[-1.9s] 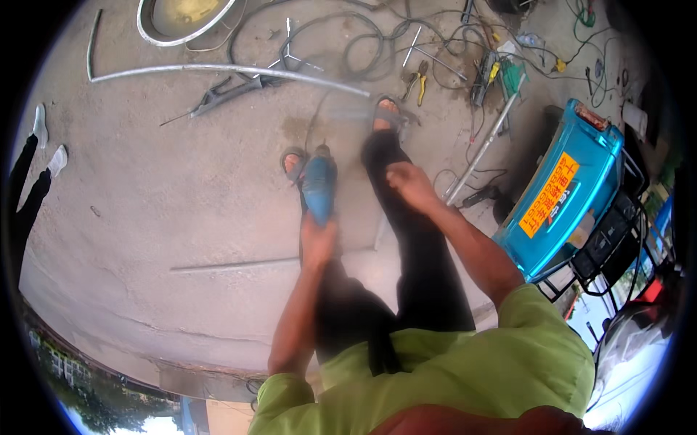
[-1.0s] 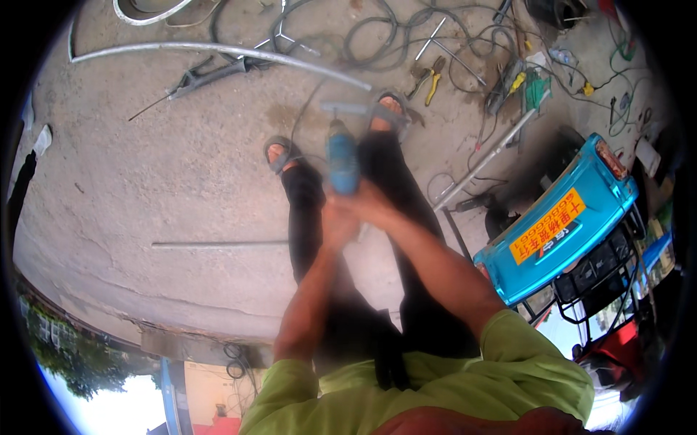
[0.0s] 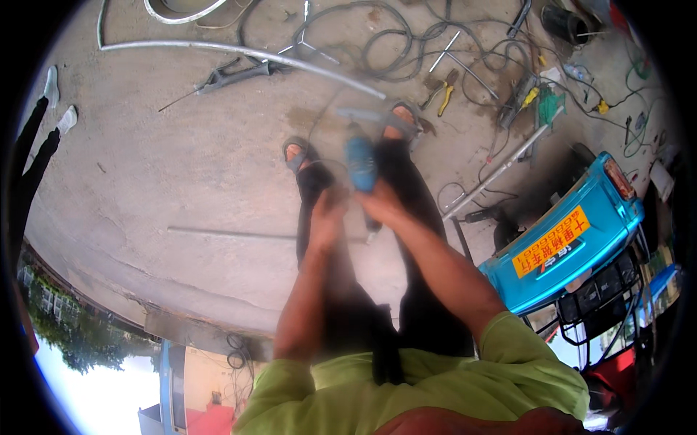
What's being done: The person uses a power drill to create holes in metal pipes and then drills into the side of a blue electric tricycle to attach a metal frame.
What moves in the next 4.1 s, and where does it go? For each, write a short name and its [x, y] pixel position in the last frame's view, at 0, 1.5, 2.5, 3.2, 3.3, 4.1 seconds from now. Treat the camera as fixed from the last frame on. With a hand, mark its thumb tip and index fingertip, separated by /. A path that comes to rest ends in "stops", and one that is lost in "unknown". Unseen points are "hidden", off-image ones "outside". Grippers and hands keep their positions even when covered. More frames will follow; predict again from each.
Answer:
left hand: [344, 203]/[339, 186] [357, 138]/[374, 148] stops

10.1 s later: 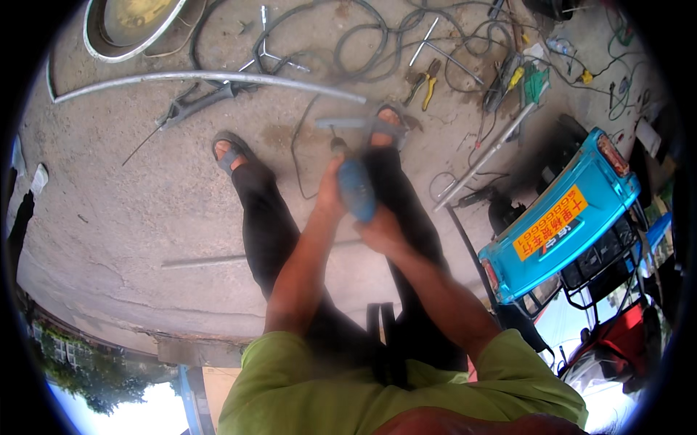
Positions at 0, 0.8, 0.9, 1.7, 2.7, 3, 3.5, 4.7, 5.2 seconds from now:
blue corded power drill: [355, 186] [352, 185] [352, 184] [350, 175] [352, 176] [350, 177] stops
right hand: [356, 223]/[363, 208] [353, 224]/[359, 212] [352, 224]/[358, 212] [356, 214]/[363, 201] [356, 214]/[361, 200] [353, 214]/[360, 201] [349, 215]/[358, 205] stops

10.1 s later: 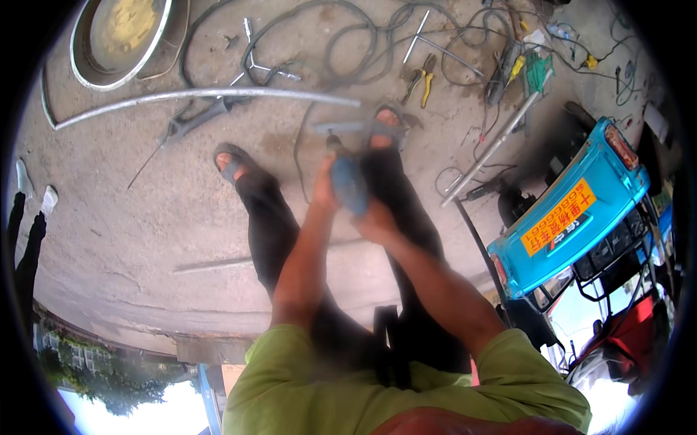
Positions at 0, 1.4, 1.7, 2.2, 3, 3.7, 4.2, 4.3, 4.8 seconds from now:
blue corded power drill: [348, 182] [272, 289] [229, 296] [224, 304] [234, 309] [200, 324] [248, 330] [262, 333] [327, 342]
left hand: [331, 154]/[350, 156] [273, 318]/[273, 288] [254, 328]/[247, 305] [215, 319]/[233, 298] [216, 325]/[239, 314] [200, 340]/[208, 325] [242, 351]/[245, 335] [254, 355]/[256, 338] [318, 364]/[316, 345]
right hand: [354, 218]/[360, 202] [284, 328]/[287, 312] [253, 327]/[259, 316] [275, 351]/[280, 324] [345, 328]/[343, 327] [330, 334]/[329, 330] [328, 334]/[324, 330] [323, 335]/[319, 331] [332, 334]/[330, 328]

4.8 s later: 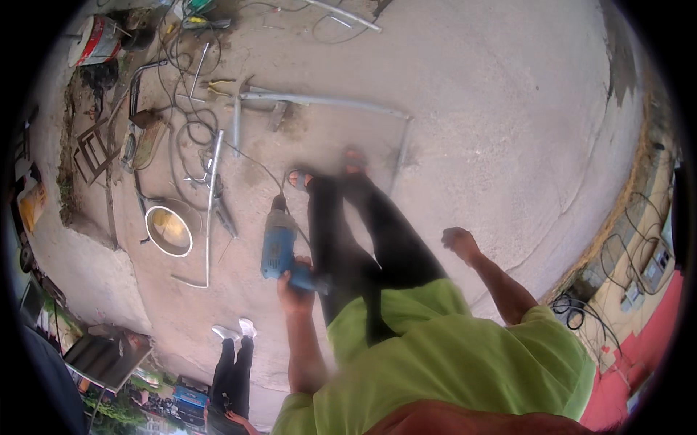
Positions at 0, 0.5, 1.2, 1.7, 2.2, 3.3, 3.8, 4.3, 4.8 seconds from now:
blue corded power drill: [279, 245] [256, 258] [272, 335] [316, 272] [340, 255] [388, 104] [383, 82] [301, 67] [252, 108]
welded metal pipe frame with T-shaped end: [395, 177] [395, 177] [395, 177] [395, 177] [395, 177] [392, 196] [394, 222] [370, 213] [357, 210]
left hand: [287, 272]/[293, 256] [268, 281]/[274, 264] [286, 340]/[280, 326] [331, 277]/[326, 261] [357, 255]/[346, 248] [401, 175]/[394, 170] [409, 199]/[403, 196] [380, 173]/[375, 172] [366, 175]/[366, 170]
right hand: [445, 238]/[442, 232] [399, 191]/[399, 188] [414, 121]/[414, 117] [425, 167]/[424, 159] [386, 243]/[379, 219] [409, 107]/[386, 103] [425, 73]/[384, 87] [343, 48]/[307, 73] [267, 87]/[261, 112]

